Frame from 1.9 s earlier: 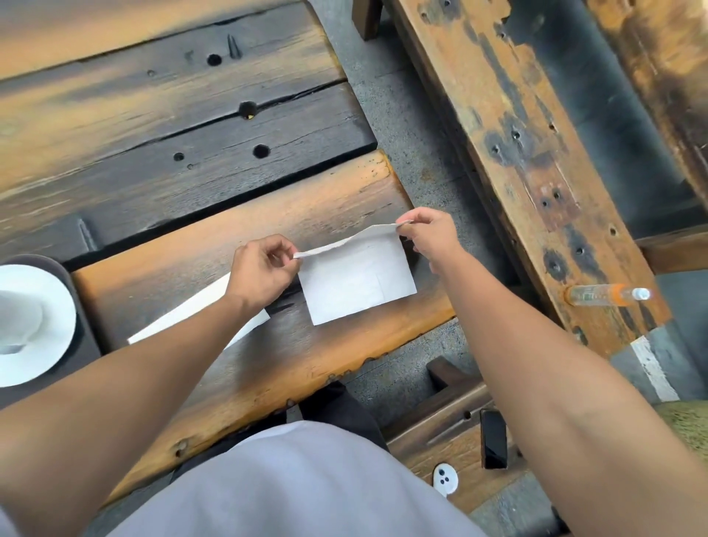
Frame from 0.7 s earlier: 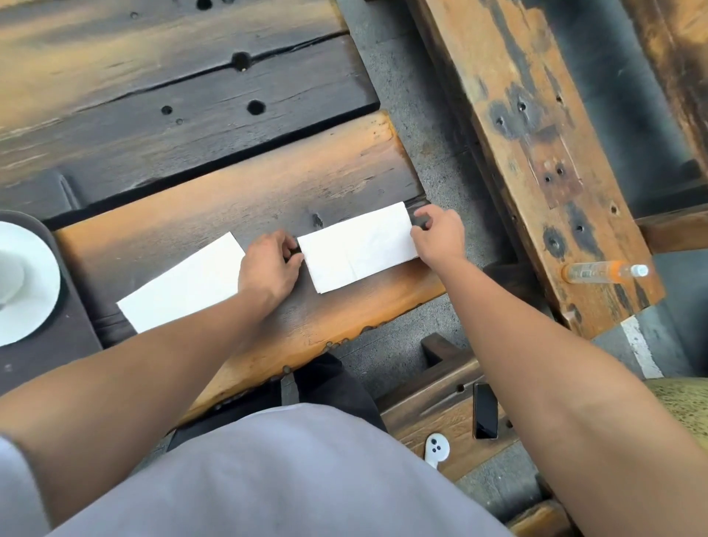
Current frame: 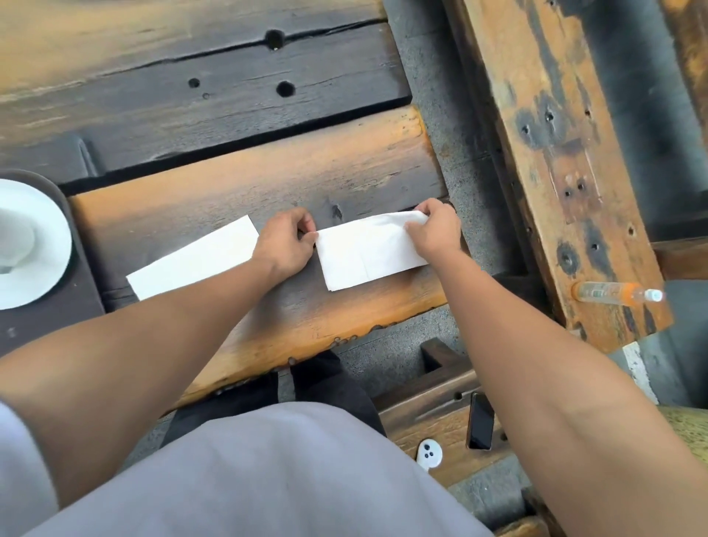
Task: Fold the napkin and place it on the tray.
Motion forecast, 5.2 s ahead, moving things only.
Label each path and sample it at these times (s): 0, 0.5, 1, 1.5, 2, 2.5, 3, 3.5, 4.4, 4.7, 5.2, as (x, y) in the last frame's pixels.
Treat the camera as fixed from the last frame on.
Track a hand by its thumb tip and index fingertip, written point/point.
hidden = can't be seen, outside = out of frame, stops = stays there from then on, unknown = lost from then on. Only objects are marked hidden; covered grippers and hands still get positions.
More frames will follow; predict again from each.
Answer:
white paper napkin: (370, 250) (370, 250) (291, 262) (208, 286) (198, 275) (192, 272) (191, 273) (192, 274) (193, 276) (166, 278) (155, 304)
left hand: (311, 233)/(312, 233) (320, 241)/(320, 245) (227, 260)/(232, 266) (135, 279)/(145, 285) (120, 277)/(129, 285) (113, 287)/(118, 283) (118, 288)/(116, 284) (152, 299)/(120, 303) (173, 302)/(181, 272) (157, 319)/(184, 267) (127, 347)/(156, 302)
right hand: (414, 223)/(413, 219) (404, 222)/(406, 215) (326, 209)/(334, 215) (261, 232)/(264, 229) (248, 227)/(250, 223) (242, 223)/(245, 222) (237, 217)/(244, 222) (243, 249)/(277, 236) (249, 257)/(260, 250) (216, 236)/(232, 240) (189, 276)/(184, 275)

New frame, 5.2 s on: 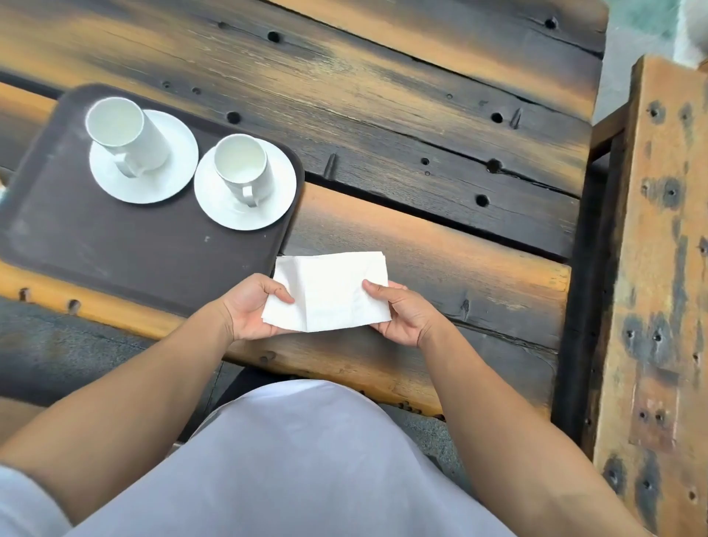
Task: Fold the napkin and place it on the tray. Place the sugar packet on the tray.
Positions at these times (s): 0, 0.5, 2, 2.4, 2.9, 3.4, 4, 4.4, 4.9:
white paper napkin: (329, 291) (249, 282) (171, 260) (164, 259) (158, 249) stops
left hand: (293, 308)/(315, 286) (199, 289)/(224, 277) (111, 248)/(137, 237) (98, 246)/(121, 247) outside/(15, 248) outside outside outside outside
right hand: (360, 288)/(350, 283) (293, 292)/(281, 280) (210, 288)/(209, 258) (215, 281)/(210, 261) (177, 253)/(172, 258) (7, 233)/(6, 241) outside outside outside

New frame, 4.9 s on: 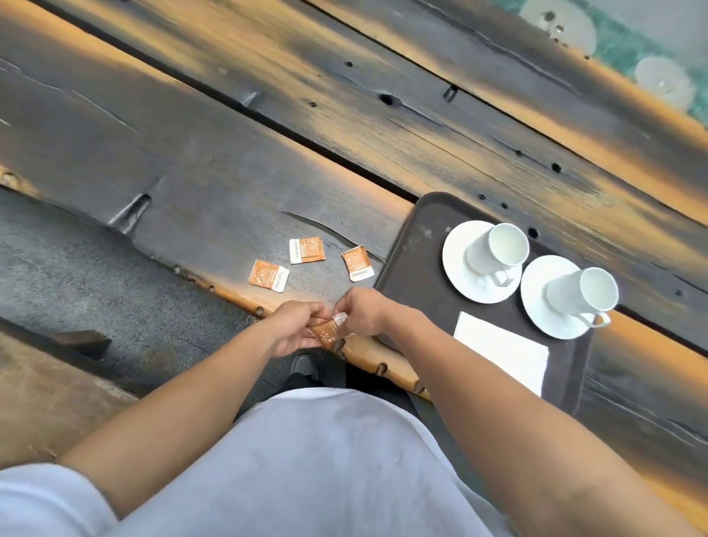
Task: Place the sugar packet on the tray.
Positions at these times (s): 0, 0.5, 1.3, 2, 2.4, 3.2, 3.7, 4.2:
orange and white sugar packet: (329, 329) (335, 332) (318, 313) (318, 308) (321, 308) (321, 307) (316, 305) hidden
orange and white sugar packet: (357, 262) (357, 262) (357, 262) (357, 260) (358, 268) (346, 284) (328, 299) (323, 307)
left hand: (321, 307)/(332, 316) (336, 295)/(357, 333) (310, 282)/(339, 309) (300, 281)/(337, 304) (299, 281)/(340, 305) (301, 281)/(338, 306) (300, 280)/(323, 299) (301, 279)/(315, 294)
right hand: (339, 334)/(335, 327) (338, 312)/(332, 316) (367, 286)/(364, 286) (350, 267)/(369, 261) (366, 271)/(371, 267) (354, 276)/(348, 266) (334, 284)/(329, 284) (330, 291)/(326, 292)

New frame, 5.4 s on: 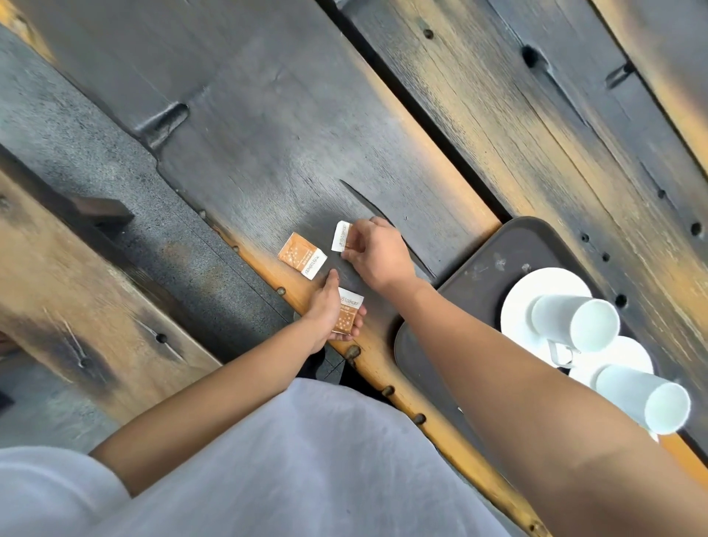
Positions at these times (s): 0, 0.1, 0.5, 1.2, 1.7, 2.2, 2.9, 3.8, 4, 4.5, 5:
orange and white sugar packet: (347, 311) (347, 312) (348, 310) (342, 316) (339, 322) (344, 332) hidden hidden hidden hidden hidden
orange and white sugar packet: (345, 237) (343, 236) (349, 250) (399, 323) (399, 342) (385, 346) (350, 340) (300, 330) (280, 331) (238, 324) (235, 322)
left hand: (335, 272)/(365, 315) (335, 272)/(364, 311) (333, 270)/(362, 306) (333, 277)/(361, 317) (334, 279)/(361, 326) (348, 290)/(372, 334) (352, 292)/(378, 351) (287, 287)/(321, 334) (261, 287)/(301, 332) (210, 286)/(256, 321) (206, 286)/(254, 317)
right hand: (345, 254)/(351, 245) (342, 250)/(346, 227) (355, 253)/(358, 234) (416, 323)/(415, 325) (422, 342)/(413, 345) (409, 342)/(400, 351) (373, 338)/(366, 346) (315, 317)/(318, 325) (300, 309)/(302, 321) (300, 269)/(322, 253) (302, 275)/(313, 256)

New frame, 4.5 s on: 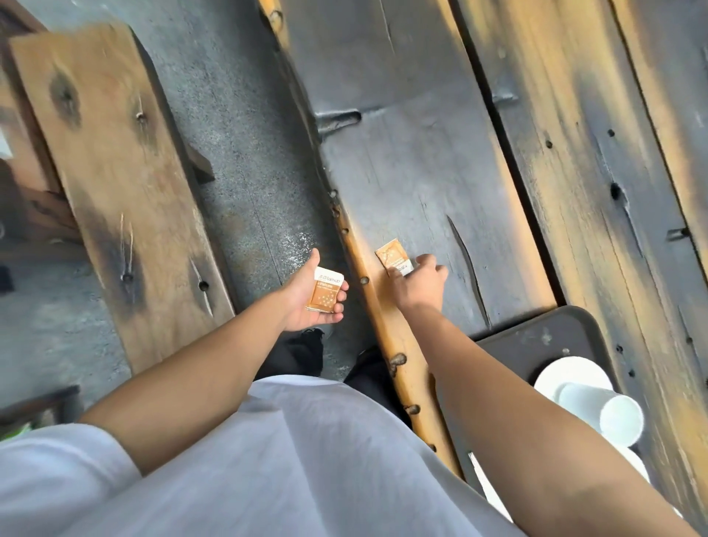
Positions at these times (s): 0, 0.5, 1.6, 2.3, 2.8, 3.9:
orange and white sugar packet: (325, 290) (321, 288) (327, 302) (352, 315) (354, 335) hidden
orange and white sugar packet: (394, 258) (387, 261) (390, 272) (406, 317) (377, 355) (381, 380)
left hand: (319, 249)/(347, 292) (314, 248)/(343, 289) (323, 259)/(351, 304) (359, 275)/(374, 325) (370, 298)/(379, 345) (407, 343)/(398, 400)
right hand: (394, 268)/(413, 264) (389, 274)/(403, 264) (400, 284)/(399, 275) (421, 322)/(413, 316) (384, 349)/(386, 351) (387, 381)/(390, 377)

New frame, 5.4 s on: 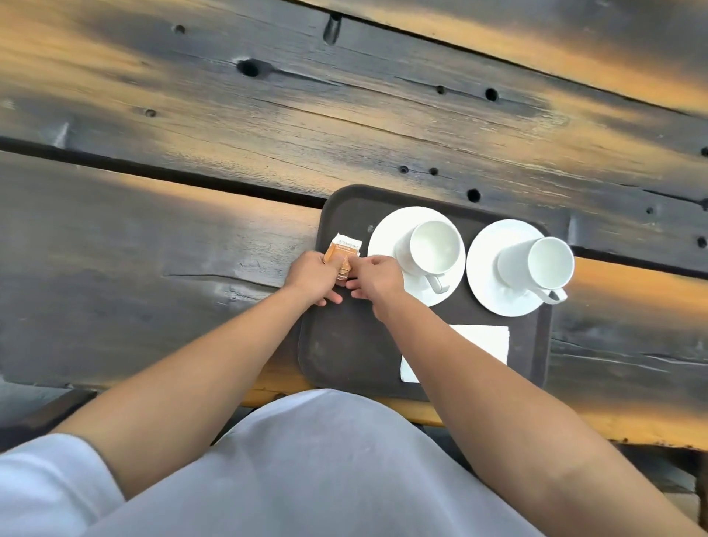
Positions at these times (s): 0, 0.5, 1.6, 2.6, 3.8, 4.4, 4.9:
left hand: (340, 252)/(341, 272) (344, 279)/(332, 294) (460, 373)/(449, 376) (481, 319)/(481, 322) (470, 297)/(472, 308) (398, 296)/(398, 299) (390, 291)/(393, 297)
right hand: (353, 256)/(352, 267) (350, 284)/(354, 298) (468, 373)/(462, 375) (524, 307)/(516, 319) (524, 308)/(511, 323) (446, 297)/(438, 308) (442, 293)/(433, 303)

